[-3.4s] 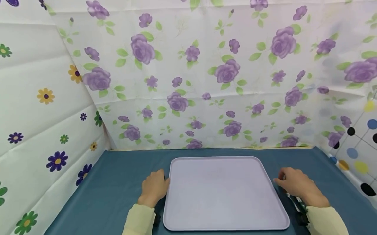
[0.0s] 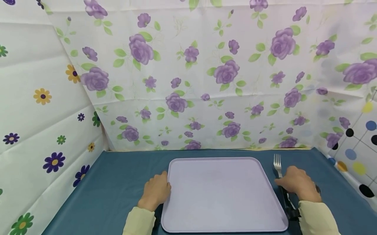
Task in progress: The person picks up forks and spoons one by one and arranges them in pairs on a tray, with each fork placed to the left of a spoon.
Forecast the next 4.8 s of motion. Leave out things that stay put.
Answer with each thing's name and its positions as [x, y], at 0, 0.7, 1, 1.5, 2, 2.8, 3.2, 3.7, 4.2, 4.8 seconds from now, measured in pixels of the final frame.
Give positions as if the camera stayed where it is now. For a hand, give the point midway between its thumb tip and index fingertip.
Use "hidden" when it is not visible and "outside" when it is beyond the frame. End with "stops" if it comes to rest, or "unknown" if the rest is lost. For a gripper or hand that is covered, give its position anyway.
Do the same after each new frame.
green-handled fork: [282, 180] [266, 177] [263, 178] [254, 178] [248, 178] [240, 180] [237, 180] [234, 181] [231, 179] [224, 180]
right hand: [275, 181] [261, 174] [257, 175] [250, 177] [243, 178] [236, 180] [233, 180] [231, 180] [227, 179] [221, 180]

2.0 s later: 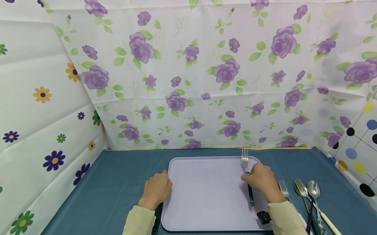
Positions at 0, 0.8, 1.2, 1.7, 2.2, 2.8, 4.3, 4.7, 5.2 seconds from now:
green-handled fork: [248, 177] [240, 179] [237, 179] [234, 180] [231, 178] [224, 179] [210, 183] stops
right hand: [243, 177] [236, 179] [233, 179] [231, 179] [227, 178] [221, 179] [209, 184] stops

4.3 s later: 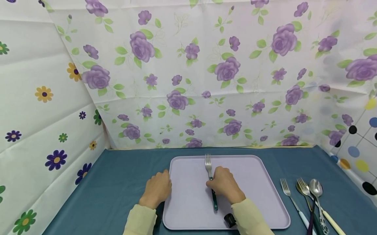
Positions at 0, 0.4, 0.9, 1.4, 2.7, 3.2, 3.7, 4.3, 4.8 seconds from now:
green-handled fork: [211, 182] [211, 183] [211, 183] [210, 184] [204, 184] [201, 185] [199, 184] [196, 184] [195, 184]
right hand: [210, 183] [209, 184] [208, 185] [208, 188] [202, 190] [199, 191] [197, 194] [193, 198] [192, 199]

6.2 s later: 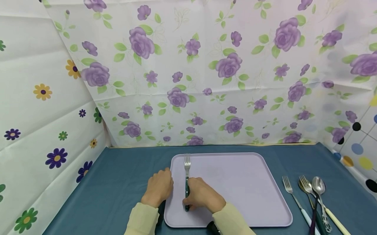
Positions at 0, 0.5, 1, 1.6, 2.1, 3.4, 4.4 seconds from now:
green-handled fork: [187, 183] [185, 183] [184, 183] [182, 183] [180, 183] stops
right hand: [184, 198] [181, 198] [180, 199] [178, 200] [176, 201] [174, 200] [206, 186]

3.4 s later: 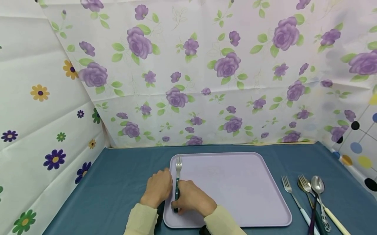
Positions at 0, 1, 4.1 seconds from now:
dark purple spoon: [315, 209] [315, 209] [312, 201]
right hand: [173, 200] [205, 186] [304, 193]

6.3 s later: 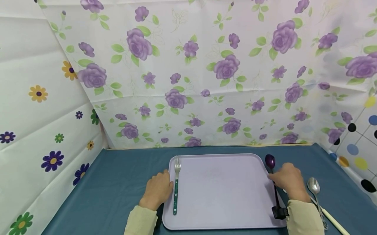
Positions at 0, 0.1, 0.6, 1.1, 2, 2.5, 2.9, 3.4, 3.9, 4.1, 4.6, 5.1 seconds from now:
dark purple spoon: [274, 185] [273, 184] [262, 178] [255, 177] [237, 177] [227, 180] [221, 181] [214, 181] [208, 183] [207, 184] [202, 184] [199, 185]
right hand: [269, 175] [266, 176] [254, 172] [247, 169] [230, 169] [221, 172] [215, 172] [209, 172] [204, 173] [203, 174] [199, 175] [197, 176]

